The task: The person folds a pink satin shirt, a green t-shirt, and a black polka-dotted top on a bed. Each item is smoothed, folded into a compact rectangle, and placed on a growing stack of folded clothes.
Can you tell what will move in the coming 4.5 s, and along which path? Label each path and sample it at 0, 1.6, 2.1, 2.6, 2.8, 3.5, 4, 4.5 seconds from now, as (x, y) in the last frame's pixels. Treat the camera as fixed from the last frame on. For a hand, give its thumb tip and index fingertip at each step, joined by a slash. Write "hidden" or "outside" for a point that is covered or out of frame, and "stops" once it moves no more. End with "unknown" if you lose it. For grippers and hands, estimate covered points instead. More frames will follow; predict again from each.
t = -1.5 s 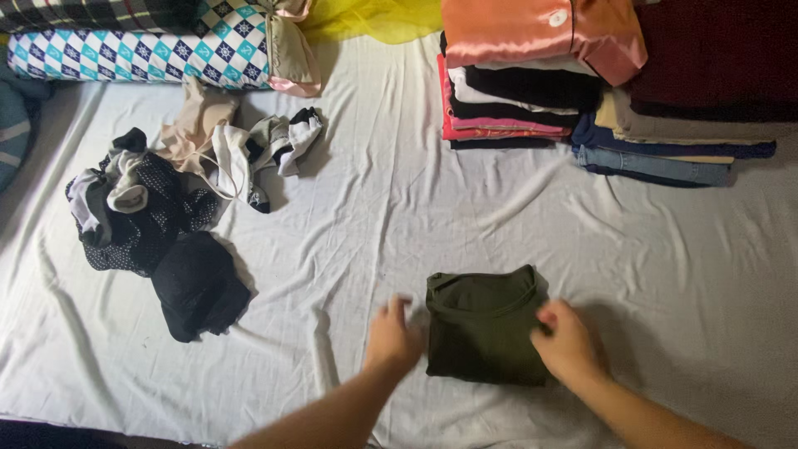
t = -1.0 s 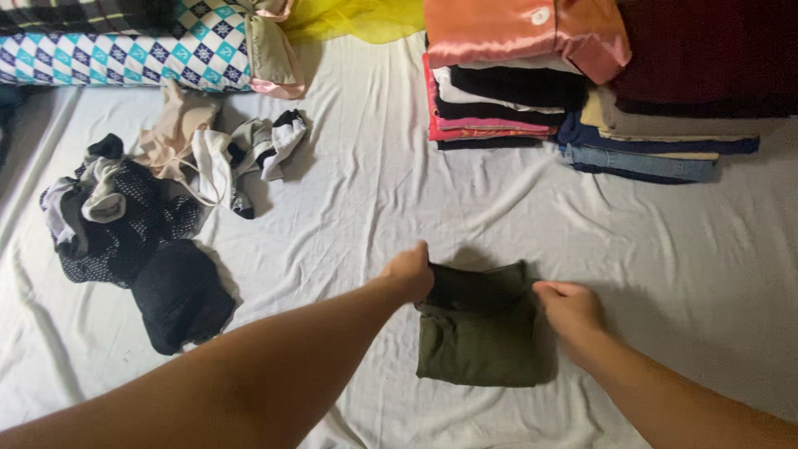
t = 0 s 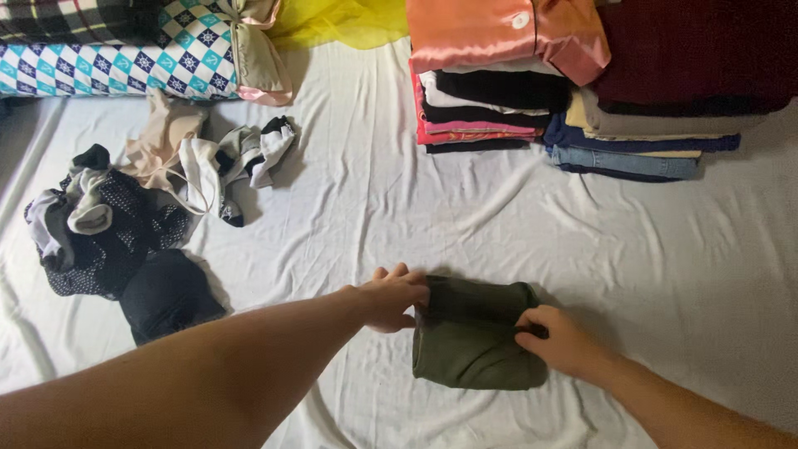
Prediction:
olive green t-shirt: (478, 334) hidden (428, 164) (412, 114) (430, 83) (495, 117) (495, 307) (484, 306)
right hand: (516, 336)/(518, 332) (534, 134)/(531, 109) (497, 37)/(479, 13) (506, 179)/(508, 135) (443, 194)/(446, 149) (730, 181)/(727, 161) (619, 415)/(621, 400) (620, 366)/(631, 382)

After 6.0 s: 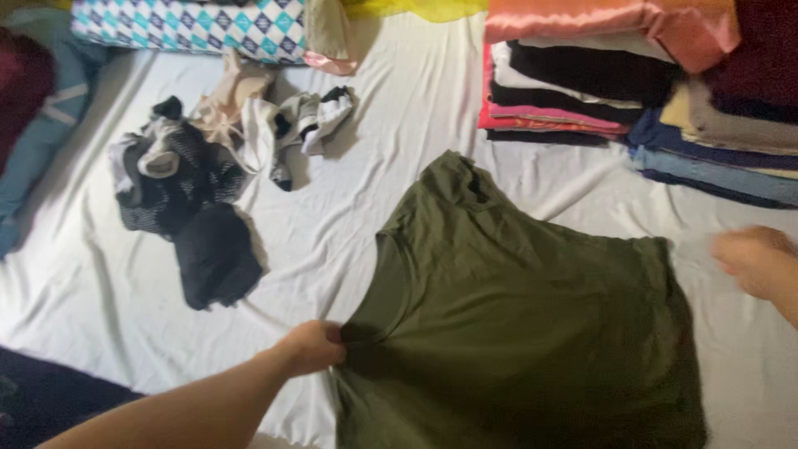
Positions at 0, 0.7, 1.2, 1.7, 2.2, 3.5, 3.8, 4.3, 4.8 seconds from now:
left hand: (344, 348)/(348, 339) (379, 229)/(384, 225) (379, 230)/(377, 231) (375, 242)/(361, 246) (360, 392)/(351, 386) outside/(344, 427) (363, 434)/(340, 407) (390, 322)/(379, 307) (363, 352)/(359, 343)
right hand: (689, 244)/(707, 231) (658, 234)/(664, 236) (653, 257)/(678, 252) (670, 286)/(705, 295) outside outside outside (661, 358)/(695, 363) (682, 375)/(719, 380)

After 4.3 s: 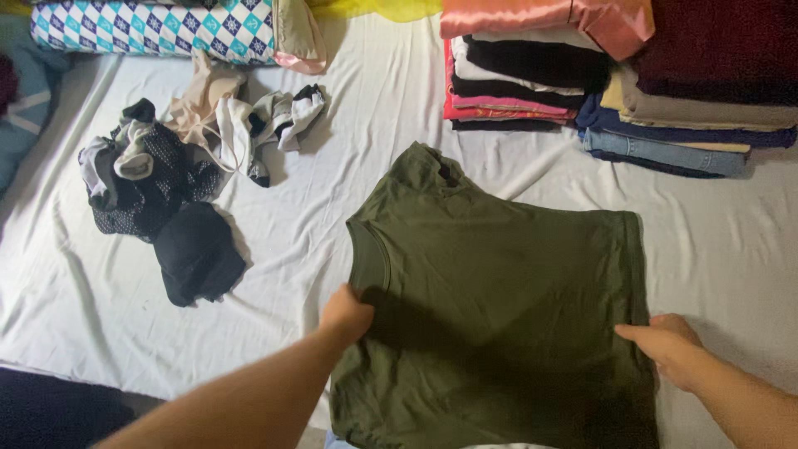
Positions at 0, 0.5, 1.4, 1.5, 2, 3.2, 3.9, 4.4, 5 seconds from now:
olive green t-shirt: (496, 318) (497, 319) (487, 312) (483, 311) (490, 315) (501, 216) (499, 262) (498, 271) (501, 279)
left hand: (365, 312)/(353, 298) (339, 341)/(335, 333) (345, 238)/(352, 223) (342, 228)/(349, 219) (353, 219)/(355, 221) (323, 241)/(333, 225) (333, 299)/(333, 299) (334, 314)/(327, 315) (346, 323)/(335, 335)
right hand: (618, 329)/(649, 333) (637, 343)/(670, 346) (619, 252)/(609, 247) (617, 252)/(610, 248) (632, 275)/(641, 283) (678, 259)/(687, 264) (650, 333)/(672, 334) (647, 359)/(665, 356) (645, 370)/(648, 381)

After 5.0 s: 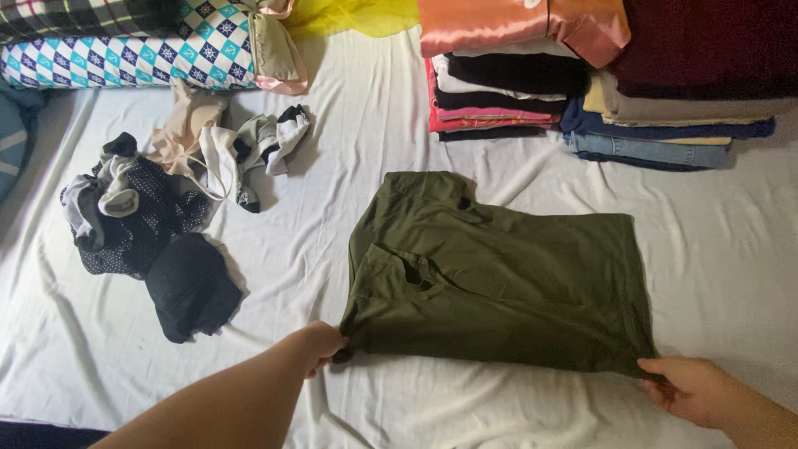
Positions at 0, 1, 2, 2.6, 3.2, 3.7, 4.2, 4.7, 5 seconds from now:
olive green t-shirt: (496, 284) (492, 322) (499, 323) (506, 328) (499, 321) (495, 320) (493, 327) (495, 333) (493, 335)
left hand: (344, 341)/(334, 353) (382, 201)/(372, 207) (393, 203)/(393, 185) (456, 197)/(462, 211) (401, 218)/(388, 198) (382, 202)/(378, 199) (416, 209)/(398, 213) (356, 302)/(368, 292) (353, 348)/(359, 331)
right hand: (644, 365)/(648, 376) (625, 282)/(622, 240) (581, 262)/(584, 232) (630, 299)/(639, 275) (630, 283)/(648, 255) (629, 285)/(643, 257) (615, 278)/(607, 250) (641, 335)/(635, 326) (616, 355)/(615, 332)

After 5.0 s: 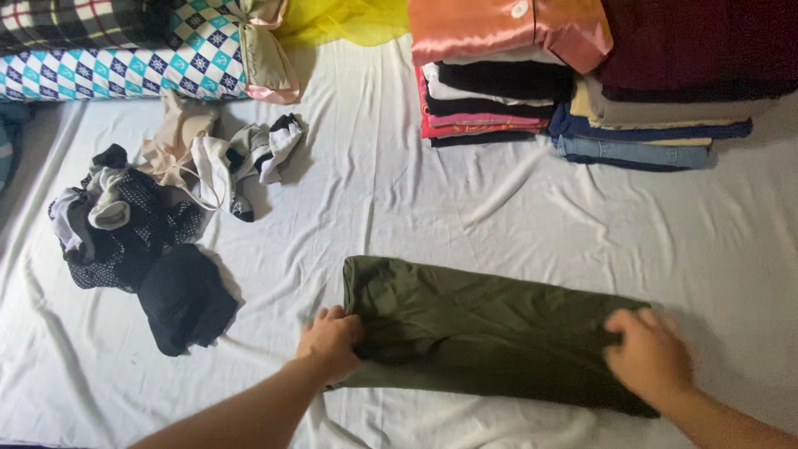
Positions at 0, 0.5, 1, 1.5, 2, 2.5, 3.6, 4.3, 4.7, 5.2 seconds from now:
olive green t-shirt: (493, 337) (508, 345) (500, 341) (505, 337) (497, 337) (496, 336) (492, 340) (496, 336) stops
left hand: (354, 355)/(360, 338) (374, 329)/(356, 306) (367, 269)/(359, 264) (373, 325)/(358, 320) (351, 309)/(346, 307) (352, 328)/(345, 313) (349, 335)/(342, 337) (360, 317)/(353, 314) (345, 310)/(338, 312) (346, 324)/(335, 311)
right hand: (613, 353)/(611, 330) (429, 391)/(416, 364) (454, 383)/(425, 348) (452, 375)/(423, 350) (443, 396)/(420, 364) (475, 370)/(458, 352) (484, 404)/(465, 372) (435, 375)/(419, 351) (431, 379)/(414, 350) (549, 353)/(549, 329)

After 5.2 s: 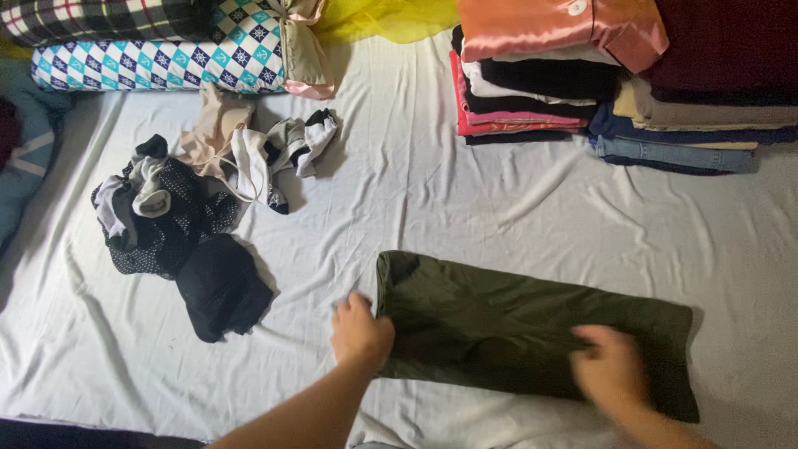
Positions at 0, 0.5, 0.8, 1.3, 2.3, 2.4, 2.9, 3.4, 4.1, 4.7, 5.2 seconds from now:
olive green t-shirt: (530, 333) (528, 339) (523, 339) (518, 333) (491, 332) (491, 331) (482, 331) (482, 329) (443, 321) (432, 326) (430, 231)
left hand: (377, 320)/(366, 306) (388, 249)/(380, 262) (391, 266)/(386, 253) (452, 328)/(453, 312) (527, 286)/(523, 291) (530, 292)/(521, 304) (526, 295)/(535, 309) (544, 307)/(520, 286) (450, 282)/(447, 289) (408, 348)/(405, 293) (311, 230)/(405, 208)
right hand: (582, 358)/(581, 334) (658, 315)/(652, 317) (654, 339)/(688, 357) (620, 337)/(659, 336) (579, 356)/(587, 336) (581, 356)/(589, 336) (578, 364)/(584, 339) (595, 359)/(621, 349) (427, 345)/(435, 325) (445, 326)/(462, 323) (415, 346)/(386, 305)

